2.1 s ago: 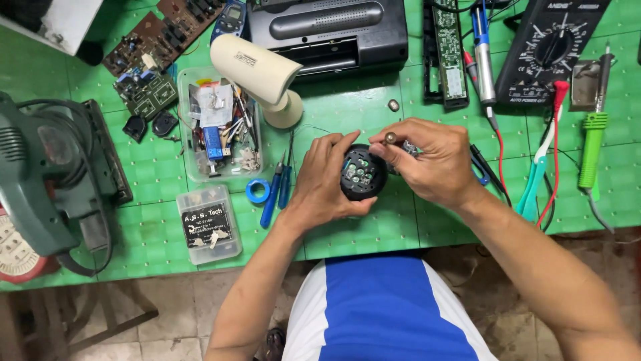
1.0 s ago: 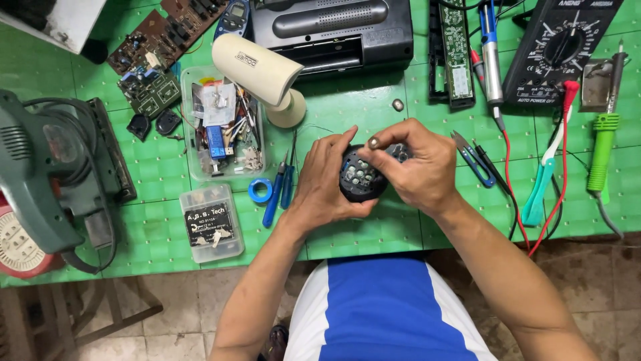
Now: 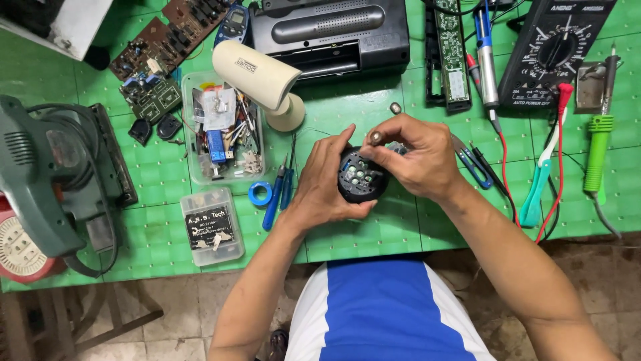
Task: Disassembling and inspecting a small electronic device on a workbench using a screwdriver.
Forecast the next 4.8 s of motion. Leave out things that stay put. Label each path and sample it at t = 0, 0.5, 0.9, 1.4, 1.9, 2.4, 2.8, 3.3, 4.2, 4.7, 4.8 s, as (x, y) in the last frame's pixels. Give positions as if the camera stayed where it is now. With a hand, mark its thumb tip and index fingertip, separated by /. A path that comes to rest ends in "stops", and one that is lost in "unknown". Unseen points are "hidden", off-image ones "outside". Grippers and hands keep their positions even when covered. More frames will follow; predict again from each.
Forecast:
small round black and gray speaker: (363, 175) (364, 170) (366, 171) (365, 170) (367, 170) (368, 172) (369, 172) (361, 166) (361, 164) (377, 178) (377, 179)
thin metal precision screwdriver: (374, 140) (397, 138) (400, 140) (393, 149) (391, 141) (392, 143) (390, 148) (440, 108) (444, 147) stops
left hand: (371, 204)/(351, 126) (372, 198)/(353, 115) (377, 199)/(349, 122) (377, 195)/(349, 121) (378, 194)/(349, 121) (378, 196)/(350, 122) (379, 199)/(351, 122) (374, 191)/(343, 120) (374, 191)/(340, 117) (375, 216)/(376, 144) (372, 217)/(376, 145)
right hand: (362, 149)/(372, 141) (387, 143)/(383, 138) (383, 144)/(388, 135) (375, 148)/(377, 140) (378, 141)/(370, 137) (385, 142)/(371, 134) (375, 147)/(373, 146) (424, 121)/(442, 101) (364, 189)/(375, 135) (363, 196)/(384, 150) (364, 199)/(383, 152)

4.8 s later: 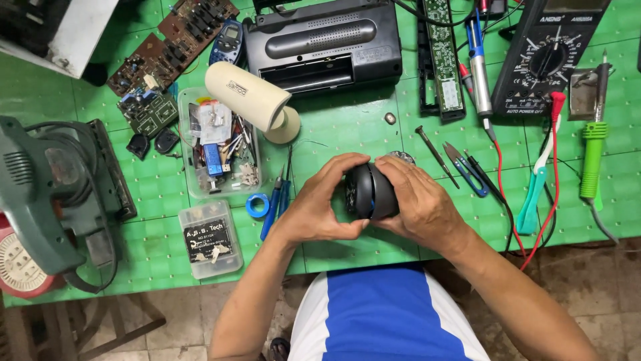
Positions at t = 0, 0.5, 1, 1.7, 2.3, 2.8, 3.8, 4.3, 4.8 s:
small round black and gray speaker: (371, 192) (373, 196) (373, 195) (359, 181) (365, 180) (375, 184) (362, 190) (367, 192) (367, 192)
left hand: (367, 229)/(369, 158) (363, 228)/(366, 165) (364, 227)/(364, 165) (375, 192)/(325, 146) (374, 201)/(330, 154) (375, 214)/(331, 156) (339, 152)/(372, 148) (344, 156)/(368, 159) (343, 157)/(364, 160)
right hand: (359, 211)/(376, 165) (362, 220)/(372, 170) (366, 221)/(369, 169) (383, 210)/(371, 153) (353, 217)/(369, 142) (358, 219)/(378, 145) (348, 218)/(374, 154) (364, 229)/(369, 157) (360, 228)/(368, 157)

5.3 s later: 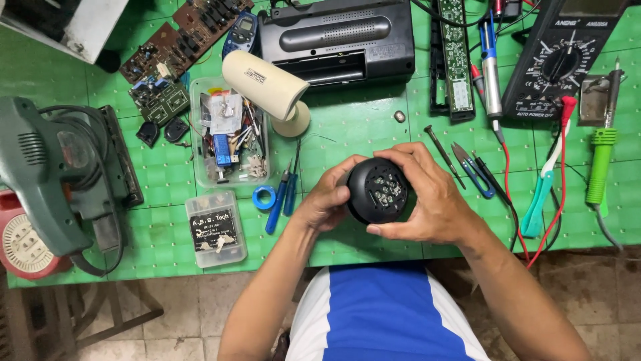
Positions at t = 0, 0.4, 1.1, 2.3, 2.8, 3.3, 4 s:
small round black and gray speaker: (377, 191) (375, 199) (375, 197) (360, 173) (357, 169) stops
thin metal precision screwdriver: (445, 157) (445, 157) (445, 157) (443, 144) (465, 143) (427, 156) (421, 165)
left hand: (348, 193)/(376, 168) (354, 212)/(385, 176) (352, 206)/(382, 171) (338, 182)/(373, 143) (351, 181)/(360, 141) (365, 185)/(363, 143) (367, 190)/(367, 146)
right hand: (371, 230)/(378, 155) (366, 238)/(378, 163) (362, 238)/(379, 161) (431, 139)/(445, 139) (487, 131)/(485, 133) (457, 149)/(449, 150) (440, 163)/(436, 183)

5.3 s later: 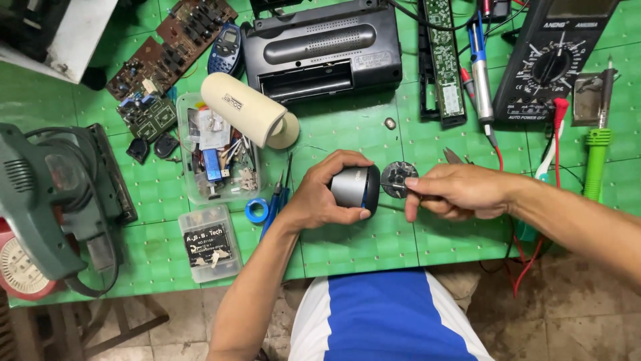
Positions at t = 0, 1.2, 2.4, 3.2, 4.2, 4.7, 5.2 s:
thin metal precision screwdriver: (409, 210) (401, 181) (384, 174) (409, 177) (404, 182) stops
left hand: (368, 215)/(367, 164) (365, 212)/(364, 162) (367, 211)/(355, 160) (364, 207)/(362, 164) (366, 214)/(363, 167) (371, 218)/(364, 180) (371, 219)/(366, 187)
right hand: (407, 183)/(410, 217) (413, 180)/(396, 171) (375, 217)/(365, 156) (415, 171)/(410, 207) (414, 185)/(407, 186) (405, 183)/(409, 193) (403, 173)/(414, 196)

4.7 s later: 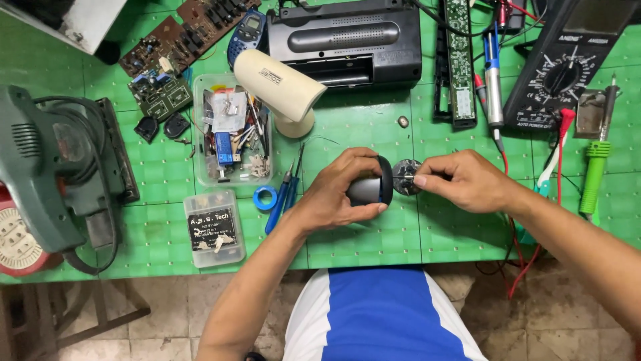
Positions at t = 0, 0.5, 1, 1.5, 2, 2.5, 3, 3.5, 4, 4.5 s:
thin metal precision screwdriver: (416, 178) (415, 179) (410, 181) (409, 184) (408, 214) (410, 182) (409, 188) (410, 213) (408, 186) (408, 186)
right hand: (418, 179)/(420, 189) (416, 170)/(425, 193) (414, 182)/(416, 175) (416, 188)/(421, 190) (414, 188)/(415, 216) (416, 181)/(410, 177) (412, 186)/(417, 206) (412, 181)/(412, 218) (415, 183)/(403, 174) (411, 186)/(418, 204)

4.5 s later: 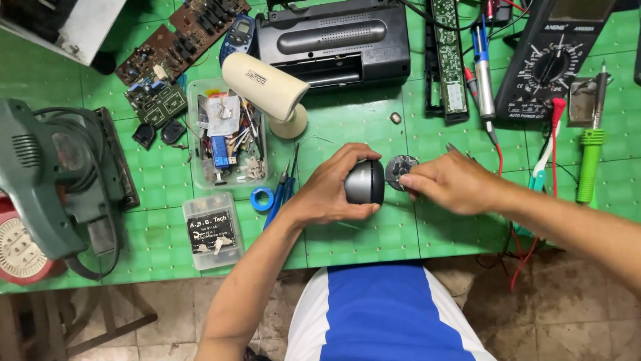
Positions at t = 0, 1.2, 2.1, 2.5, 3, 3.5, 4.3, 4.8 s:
small round black and gray speaker: (364, 183) (364, 185) (364, 186) (363, 185) (361, 187) (368, 188) (373, 172) (373, 167)
thin metal precision screwdriver: (402, 180) (410, 178) (405, 204) (410, 181) (402, 179) (405, 207) (408, 171) (428, 175)
left hand: (375, 210)/(377, 157) (378, 209)/(375, 174) (377, 206)/(380, 174) (376, 203)/(375, 174) (375, 198)/(373, 175) (380, 200)/(385, 178) (388, 184)/(388, 160) (388, 177)/(389, 155)
right hand: (404, 179)/(412, 198) (408, 172)/(415, 184) (404, 184)/(410, 205) (400, 184)/(396, 179) (401, 178)/(406, 173) (401, 186)/(416, 215) (412, 165)/(424, 176) (410, 157)/(421, 196)

